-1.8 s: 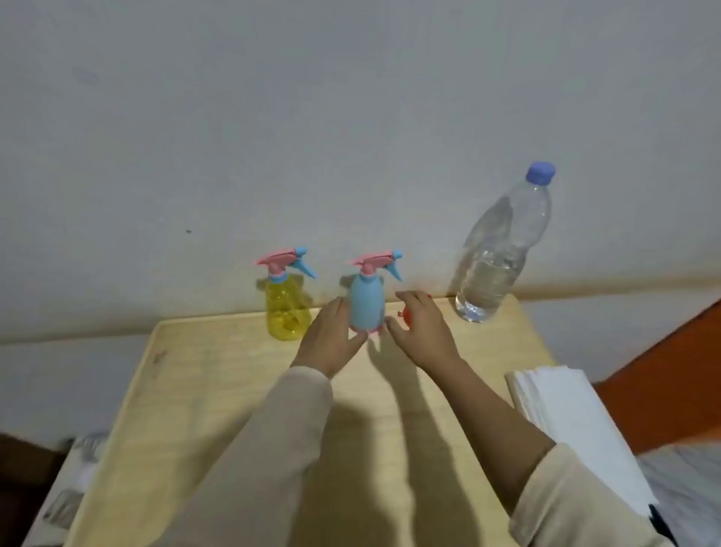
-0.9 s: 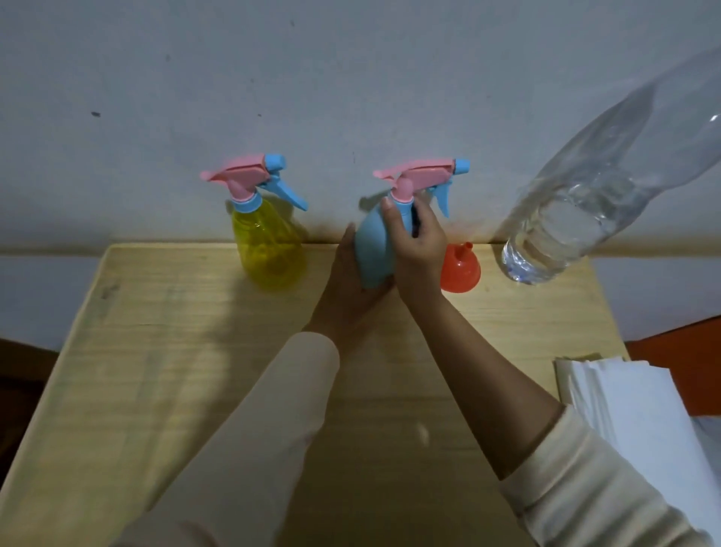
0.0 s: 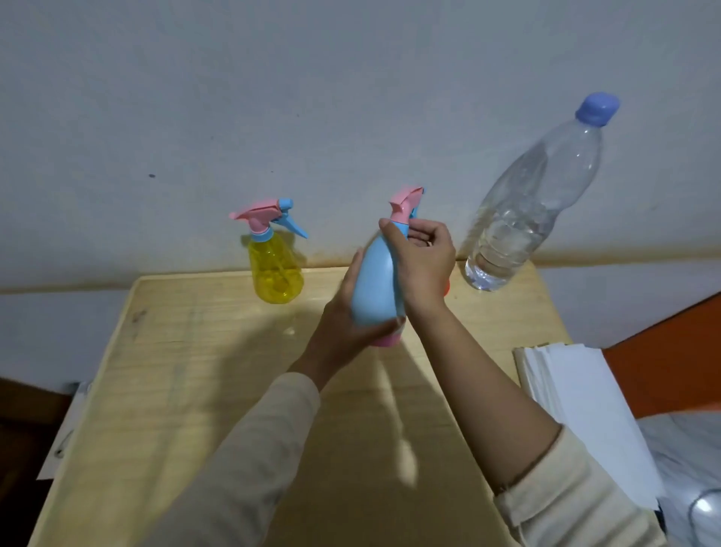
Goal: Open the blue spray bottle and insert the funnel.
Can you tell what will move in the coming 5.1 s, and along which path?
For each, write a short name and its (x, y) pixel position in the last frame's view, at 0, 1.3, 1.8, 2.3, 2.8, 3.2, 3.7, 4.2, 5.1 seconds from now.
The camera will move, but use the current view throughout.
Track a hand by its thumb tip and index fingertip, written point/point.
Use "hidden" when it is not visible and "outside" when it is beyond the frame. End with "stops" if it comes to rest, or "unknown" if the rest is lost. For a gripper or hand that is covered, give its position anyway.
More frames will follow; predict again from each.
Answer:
blue spray bottle body: (377, 284) (345, 304) (313, 334) (321, 326) (309, 348) stops
pink and blue spray head with tube: (406, 204) (397, 203) (478, 143) (401, 346) (366, 363) stops
red funnel: (447, 286) (447, 286) (447, 286) (447, 286) (447, 286) (447, 286) (419, 285) (384, 311) (312, 326)
left hand: (408, 319)/(366, 243) (366, 349)/(336, 265) (331, 372)/(299, 299) (342, 362)/(301, 302) (334, 372)/(287, 316) (335, 365)/(287, 319) (334, 364)/(289, 319) (334, 363)/(292, 319) (328, 358)/(297, 318)
right hand: (384, 219)/(404, 223) (365, 227)/(363, 228) (443, 188)/(448, 175) (399, 361)/(405, 352) (375, 368)/(386, 353) (414, 292)/(446, 268) (403, 294)/(432, 270) (366, 318)/(392, 284) (290, 327)/(300, 278)

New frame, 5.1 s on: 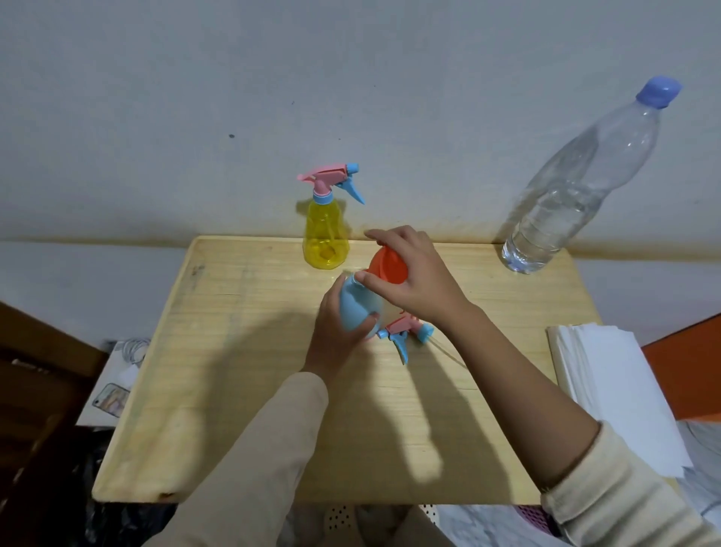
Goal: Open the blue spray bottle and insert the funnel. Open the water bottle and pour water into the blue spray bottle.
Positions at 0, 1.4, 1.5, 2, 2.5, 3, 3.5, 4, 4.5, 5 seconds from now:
red funnel: (389, 265) (361, 263) stops
clear plastic water bottle: (580, 187) (580, 187) (580, 187) (580, 187) (591, 186) (610, 223) (677, 368) (590, 421) (584, 419) (588, 428)
purple-blue bottle cap: (659, 91) (659, 91) (659, 91) (659, 91) (650, 95) (690, 133) outside (716, 343) (700, 336) outside
left hand: (379, 313)/(350, 277) (385, 350)/(359, 313) (404, 357)/(372, 320) (581, 231)/(549, 178) (652, 156)/(611, 107) (680, 197)/(644, 134) outside (705, 434)/(631, 320) outside/(697, 269) (708, 347)/(705, 287)
right hand: (358, 273)/(367, 232) (421, 295)/(421, 244) (450, 306)/(449, 255) (579, 286)/(592, 251) (550, 217)/(589, 182) (563, 248)/(600, 219) (613, 392)/(661, 346) (542, 456)/(582, 395) (567, 430)/(622, 310) (573, 431)/(621, 311)

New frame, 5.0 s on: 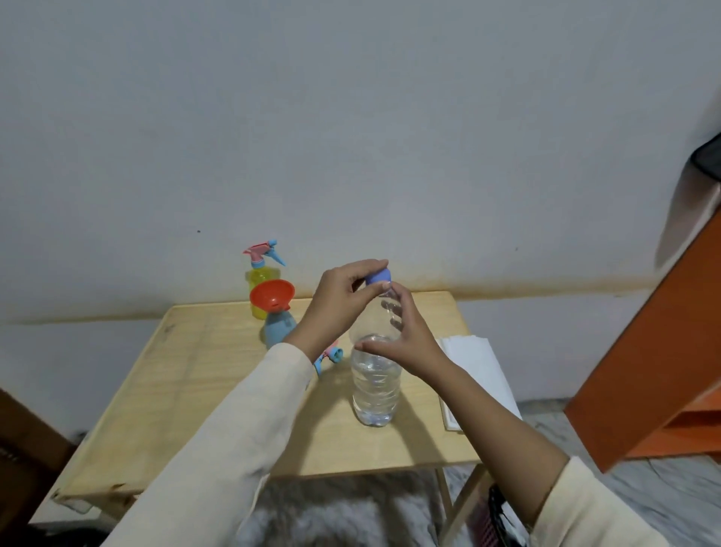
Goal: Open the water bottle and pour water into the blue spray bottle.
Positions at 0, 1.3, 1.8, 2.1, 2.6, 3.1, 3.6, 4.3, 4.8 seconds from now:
clear plastic water bottle: (376, 353) (376, 356) (377, 352) (378, 346) (377, 340) (378, 338) (348, 333) (360, 315) (372, 316)
purple-blue bottle cap: (379, 276) (374, 280) (304, 294) (310, 398) (314, 412) stops
left hand: (385, 282)/(385, 259) (398, 275)/(375, 266) (318, 290)/(305, 279) (324, 401)/(315, 387) (324, 400)/(309, 383) (395, 341)/(363, 283) (345, 311)/(306, 272) (329, 292)/(292, 273) (327, 299)/(299, 292)
right hand: (355, 346)/(380, 285) (353, 346)/(382, 285) (352, 348)/(387, 288) (353, 344)/(390, 286) (354, 345)/(395, 288) (359, 388)/(386, 330) (342, 373)/(365, 317) (367, 341)/(365, 286) (374, 334)/(361, 284)

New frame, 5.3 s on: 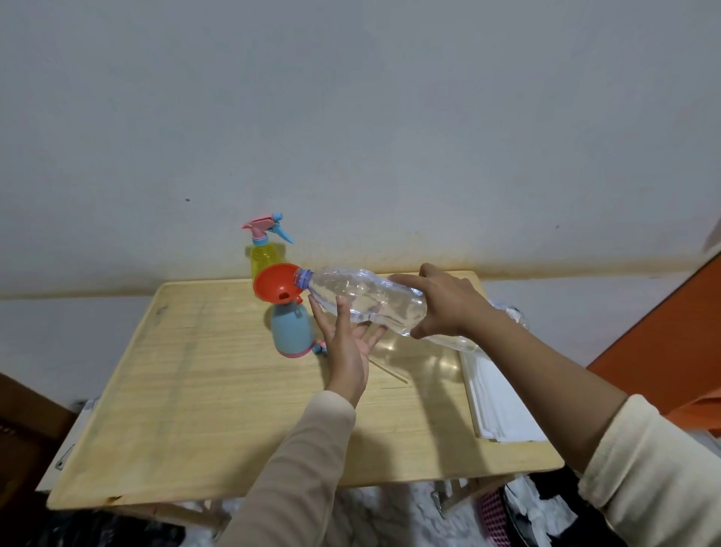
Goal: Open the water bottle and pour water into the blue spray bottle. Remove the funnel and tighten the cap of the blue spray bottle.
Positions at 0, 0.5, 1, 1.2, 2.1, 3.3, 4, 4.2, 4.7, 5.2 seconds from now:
clear plastic water bottle: (403, 307) (410, 304) (409, 302) (409, 301) (410, 308) (475, 340) (474, 346) stops
left hand: (344, 295)/(314, 290) (348, 293)/(318, 289) (350, 292)/(317, 287) (349, 290)/(314, 284) (402, 274)/(358, 237) (511, 345)/(490, 283) (494, 351)/(480, 279) (466, 355)/(456, 303) (273, 350)/(270, 320) (279, 322)/(277, 307)
right hand: (409, 332)/(388, 273) (415, 330)/(393, 272) (415, 328)/(390, 272) (413, 327)/(390, 271) (410, 344)/(429, 279) (447, 378)/(490, 327) (483, 382)/(498, 348) (475, 401)/(488, 359) (323, 352)/(343, 316) (248, 298)/(285, 258)

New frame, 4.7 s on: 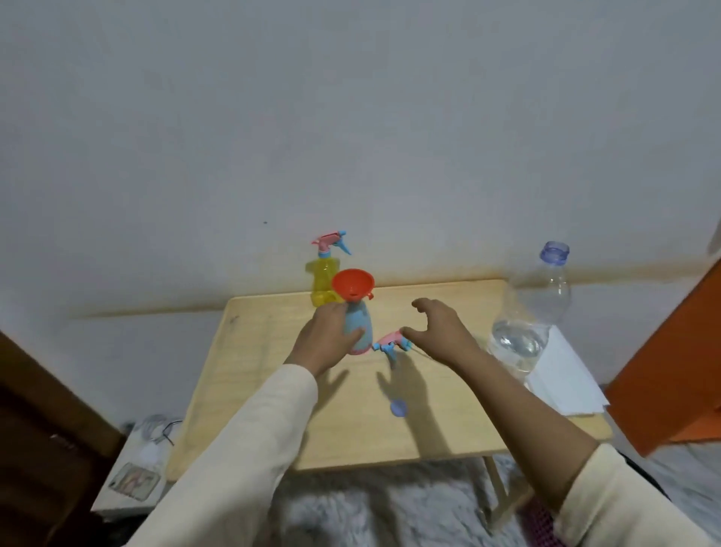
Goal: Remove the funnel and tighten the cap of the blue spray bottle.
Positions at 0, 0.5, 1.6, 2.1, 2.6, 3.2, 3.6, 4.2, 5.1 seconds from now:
pink and blue spray head with tube: (391, 342) (391, 342) (391, 342) (391, 342) (391, 342) (393, 317) (383, 245) (351, 220) (357, 277)
red funnel: (353, 284) (346, 281) (422, 311) (433, 324) (421, 324) (436, 325) stops
left hand: (362, 329)/(355, 307) (351, 316)/(344, 308) (367, 313)/(354, 299) (367, 314)/(351, 300) (363, 318)/(342, 299) (363, 320)/(342, 298) (362, 320)/(344, 299) (362, 319)/(343, 300) (374, 333)/(341, 304)
right hand: (404, 328)/(415, 302) (330, 294)/(353, 263) (404, 321)/(432, 297) (415, 330)/(444, 311) (412, 320)/(413, 310) (401, 320)/(404, 320) (386, 256)/(392, 249) (348, 236)/(357, 225) (355, 287)/(350, 284)

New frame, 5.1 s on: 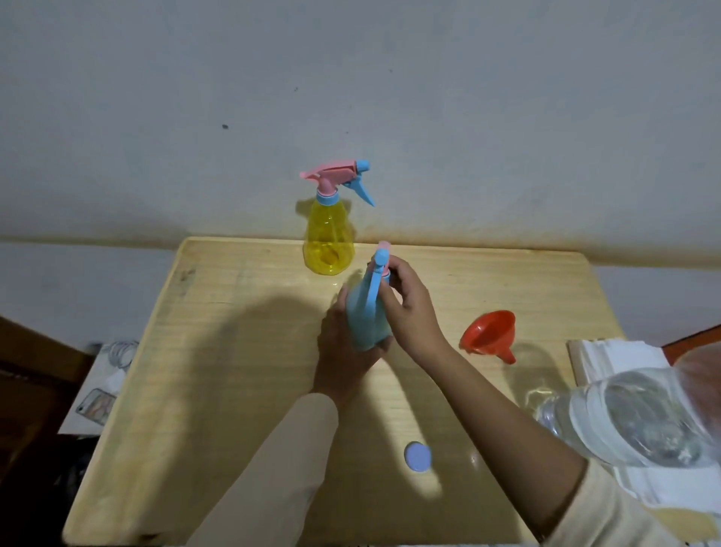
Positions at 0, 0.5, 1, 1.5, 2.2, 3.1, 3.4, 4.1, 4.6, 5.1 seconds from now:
blue spray bottle body: (367, 316) (384, 304) (407, 294) (377, 318) (323, 366) (316, 410) (315, 402) (313, 403) (309, 415) (327, 449)
pink and blue spray head with tube: (381, 258) (413, 230) (456, 195) (412, 198) (368, 224) (389, 271) (390, 277) (396, 301) (373, 290) (387, 334)
left hand: (394, 338)/(347, 285) (397, 337)/(366, 275) (424, 335)/(392, 248) (395, 360)/(367, 259) (350, 422)/(298, 296) (353, 482)/(300, 321) (348, 470)/(296, 324) (352, 459)/(276, 338) (350, 481)/(277, 329) (360, 526)/(296, 378)
right hand: (375, 278)/(367, 263) (402, 253)/(389, 248) (432, 226)/(421, 214) (396, 241)/(389, 228) (333, 273)/(340, 249) (344, 299)/(311, 292) (344, 304)/(322, 303) (337, 296)/(331, 334) (305, 311)/(316, 324) (352, 349)/(342, 357)

